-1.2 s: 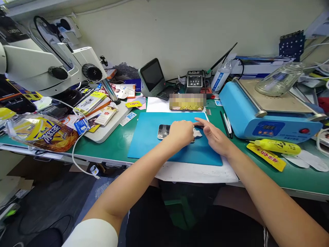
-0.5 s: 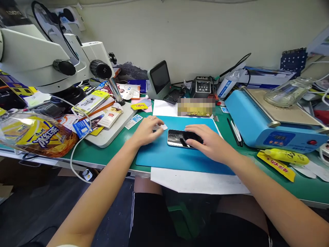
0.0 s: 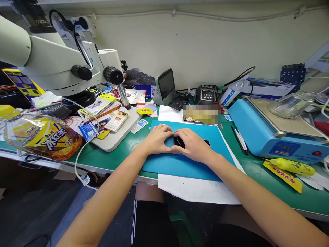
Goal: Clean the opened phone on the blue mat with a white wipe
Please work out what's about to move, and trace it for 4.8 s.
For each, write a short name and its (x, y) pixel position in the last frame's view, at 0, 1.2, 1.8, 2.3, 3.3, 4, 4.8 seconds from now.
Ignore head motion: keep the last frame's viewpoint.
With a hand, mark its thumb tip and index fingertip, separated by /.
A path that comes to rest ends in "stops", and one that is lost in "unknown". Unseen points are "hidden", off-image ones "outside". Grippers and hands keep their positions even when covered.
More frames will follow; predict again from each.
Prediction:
left hand: (178, 151)/(177, 136) (178, 153)/(178, 138) (179, 153)/(180, 139) (178, 153)/(179, 138) (178, 153)/(179, 137) (179, 153)/(179, 137) (173, 123)/(169, 125)
right hand: (170, 148)/(173, 139) (171, 147)/(173, 139) (171, 147)/(173, 139) (171, 147)/(173, 137) (171, 145)/(174, 136) (202, 145)/(189, 132) (237, 162)/(220, 145)

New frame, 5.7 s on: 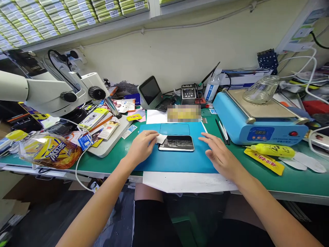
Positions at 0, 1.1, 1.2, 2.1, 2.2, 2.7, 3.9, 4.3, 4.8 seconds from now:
white wipe: (160, 139) (171, 140) (184, 145) (167, 142) (166, 149) (173, 148) (172, 142) stops
left hand: (158, 138)/(162, 136) (185, 155)/(173, 137) (197, 166)/(183, 142) (178, 153)/(167, 137) (178, 165)/(166, 145) (186, 165)/(174, 145) (183, 151)/(172, 137) (182, 152)/(172, 139) (186, 155)/(174, 137)

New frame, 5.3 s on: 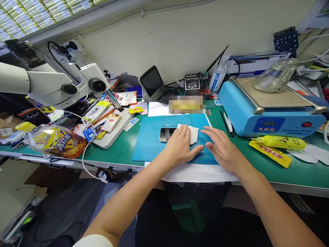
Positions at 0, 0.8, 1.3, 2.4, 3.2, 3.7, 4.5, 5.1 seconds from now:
white wipe: (189, 134) (195, 142) (174, 138) (192, 139) (163, 141) (166, 143) (164, 136) (166, 136)
left hand: (203, 147)/(189, 128) (214, 166)/(196, 137) (186, 155)/(176, 134) (214, 159)/(193, 133) (178, 157)/(165, 137) (176, 161)/(166, 141) (177, 149)/(164, 129) (183, 150)/(166, 129)

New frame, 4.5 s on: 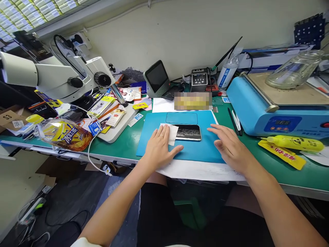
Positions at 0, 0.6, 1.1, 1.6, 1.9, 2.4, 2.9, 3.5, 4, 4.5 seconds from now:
white wipe: (170, 133) (172, 133) (197, 131) (192, 143) (176, 140) (170, 138) (170, 136) (170, 136) (169, 138) (170, 139)
left hand: (182, 146)/(169, 126) (188, 148)/(171, 126) (218, 148)/(198, 124) (209, 168)/(192, 137) (187, 157)/(175, 133) (185, 153)/(171, 131) (189, 154)/(171, 128) (191, 154)/(170, 130) (190, 156)/(169, 131) (189, 155)/(169, 132)

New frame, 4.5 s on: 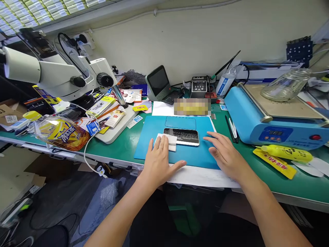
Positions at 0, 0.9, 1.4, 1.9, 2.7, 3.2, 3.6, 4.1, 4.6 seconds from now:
white wipe: (168, 143) (167, 135) (180, 135) (194, 145) (198, 138) (174, 135) (190, 143) (190, 138) (173, 143)
left hand: (186, 160)/(167, 136) (179, 143)/(168, 129) (197, 147)/(180, 129) (212, 166)/(196, 140) (216, 156)/(199, 131) (185, 148)/(175, 130) (206, 164)/(194, 139) (204, 154)/(192, 131) (180, 154)/(176, 138)

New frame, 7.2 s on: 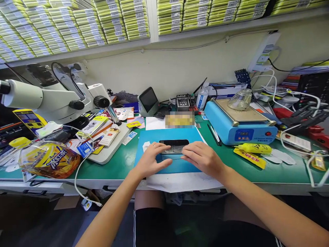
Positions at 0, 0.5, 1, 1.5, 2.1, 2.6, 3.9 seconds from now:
clear glass screen panel with black rim: (177, 152) (174, 145) (174, 145) (174, 144) (173, 145) (174, 146) (182, 146)
left hand: (171, 159)/(172, 148) (166, 154)/(170, 142) (166, 154)/(167, 140) (163, 153)/(162, 140) (163, 152)/(163, 140) (163, 152)/(163, 140) (177, 146)/(178, 149)
right hand: (184, 156)/(182, 155) (184, 154)/(178, 141) (181, 153)/(176, 141) (182, 150)/(179, 141) (182, 150)/(178, 142) (188, 145)/(184, 142) (188, 146)/(184, 139)

